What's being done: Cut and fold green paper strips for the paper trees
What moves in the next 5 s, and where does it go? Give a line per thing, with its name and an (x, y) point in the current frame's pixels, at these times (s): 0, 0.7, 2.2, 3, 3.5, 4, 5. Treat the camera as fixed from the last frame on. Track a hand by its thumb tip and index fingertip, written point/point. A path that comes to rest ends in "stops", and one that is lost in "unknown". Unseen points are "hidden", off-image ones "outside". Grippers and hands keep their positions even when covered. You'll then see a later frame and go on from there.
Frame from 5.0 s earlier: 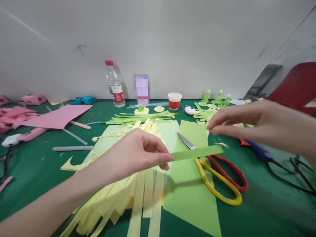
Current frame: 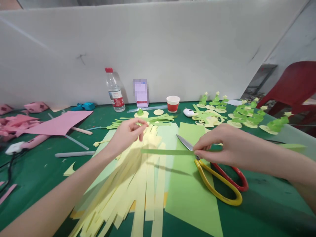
green paper strip: (212, 153) (178, 168) (153, 140) (152, 133) (178, 163) (178, 164) (170, 116)
left hand: (148, 128)/(149, 132) (179, 169)/(168, 180) (152, 139)/(143, 155) (149, 126)/(141, 145) (172, 163)/(167, 173) (168, 164)/(168, 172) (164, 118)/(163, 131)
right hand: (193, 153)/(196, 163) (180, 165)/(179, 172) (209, 135)/(217, 147) (208, 120)/(209, 128) (184, 160)/(185, 167) (181, 160)/(184, 167) (166, 197)/(143, 189)

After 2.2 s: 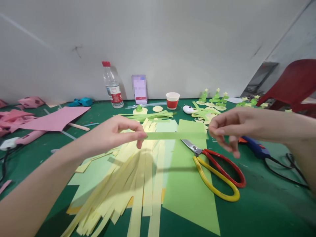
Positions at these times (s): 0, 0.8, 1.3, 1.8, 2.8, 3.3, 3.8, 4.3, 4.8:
green paper strip: (151, 136) (150, 130) (176, 160) (177, 161) (168, 112) (162, 111) (178, 154) (177, 158) (173, 153)
left hand: (149, 136)/(140, 152) (147, 122)/(138, 142) (170, 160)/(165, 170) (166, 161)/(166, 169) (162, 114)/(161, 128) (163, 105)/(166, 115) (176, 154)/(169, 168) (169, 157)/(166, 169) (168, 153)/(164, 164)
right hand: (209, 131)/(217, 144) (208, 116)/(209, 125) (182, 157)/(183, 164) (179, 157)/(182, 164) (163, 196)/(139, 187) (108, 215)/(105, 205) (186, 146)/(182, 152) (187, 155)/(187, 163) (185, 143)/(182, 145)

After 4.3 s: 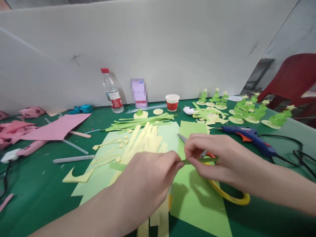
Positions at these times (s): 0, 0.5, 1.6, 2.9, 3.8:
green paper strip: (183, 162) (178, 157) (169, 156) (152, 135) hidden
left hand: (175, 161)/(172, 174) (173, 158)/(170, 169) (167, 155)/(161, 171) (154, 137)/(147, 151) unknown
right hand: (193, 158)/(194, 167) (190, 146)/(187, 148) (189, 149)/(188, 153) (198, 141)/(206, 147) (196, 146)/(199, 150)

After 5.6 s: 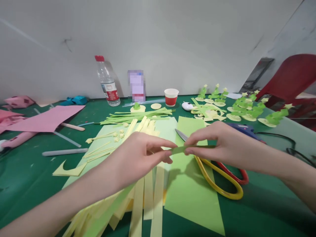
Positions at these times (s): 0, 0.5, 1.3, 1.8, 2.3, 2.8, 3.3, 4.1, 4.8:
green paper strip: (170, 152) (169, 158) (177, 165) (199, 140) (197, 144) (194, 147) (207, 146) (201, 124) (195, 146)
left hand: (173, 152)/(181, 158) (169, 159)/(175, 169) (174, 164)/(179, 176) (159, 143)/(160, 151) (146, 137)/(149, 142) (174, 156)/(174, 148) (172, 148)/(174, 154) unknown
right hand: (184, 151)/(183, 156) (189, 153)/(199, 168) (181, 167)/(180, 169) (205, 143)/(215, 153) unknown

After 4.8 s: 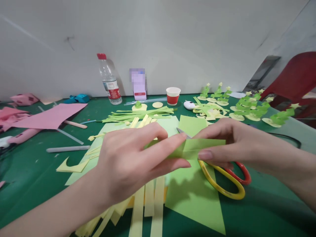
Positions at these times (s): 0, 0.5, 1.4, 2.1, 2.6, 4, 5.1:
green paper strip: (197, 145) (185, 139) (184, 141) (211, 157) (197, 149) (198, 148) (177, 164)
left hand: (184, 160)/(181, 140) (176, 146)/(175, 149) (168, 150)/(166, 166) (182, 166)/(179, 187) (164, 135)/(166, 135) (166, 130)/(168, 133) (174, 154)/(179, 160)
right hand: (189, 162)/(195, 171) (189, 142)/(187, 127) (205, 135)/(207, 142) (183, 159)/(181, 171) (195, 147)/(195, 157) (205, 147)/(208, 157) (180, 165)/(179, 168)

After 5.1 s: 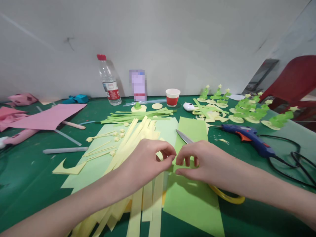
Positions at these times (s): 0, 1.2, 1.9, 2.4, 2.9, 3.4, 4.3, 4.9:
green paper strip: (176, 167) (204, 137) (175, 158) (178, 160) (208, 154) (197, 171) (183, 141) (178, 143)
left hand: (173, 156)/(177, 163) (145, 128)/(145, 132) (172, 156)/(166, 171) (176, 159)/(168, 176) (151, 143)/(141, 157) (178, 170)/(177, 173) (156, 144)/(148, 158) (185, 153)/(184, 174)
right hand: (179, 167)/(177, 170) (207, 138)/(210, 146) (173, 156)/(174, 160) (180, 162)/(181, 166) (197, 154)/(204, 159) (197, 170)/(202, 178) (193, 139)/(183, 133) (174, 136)/(163, 144)

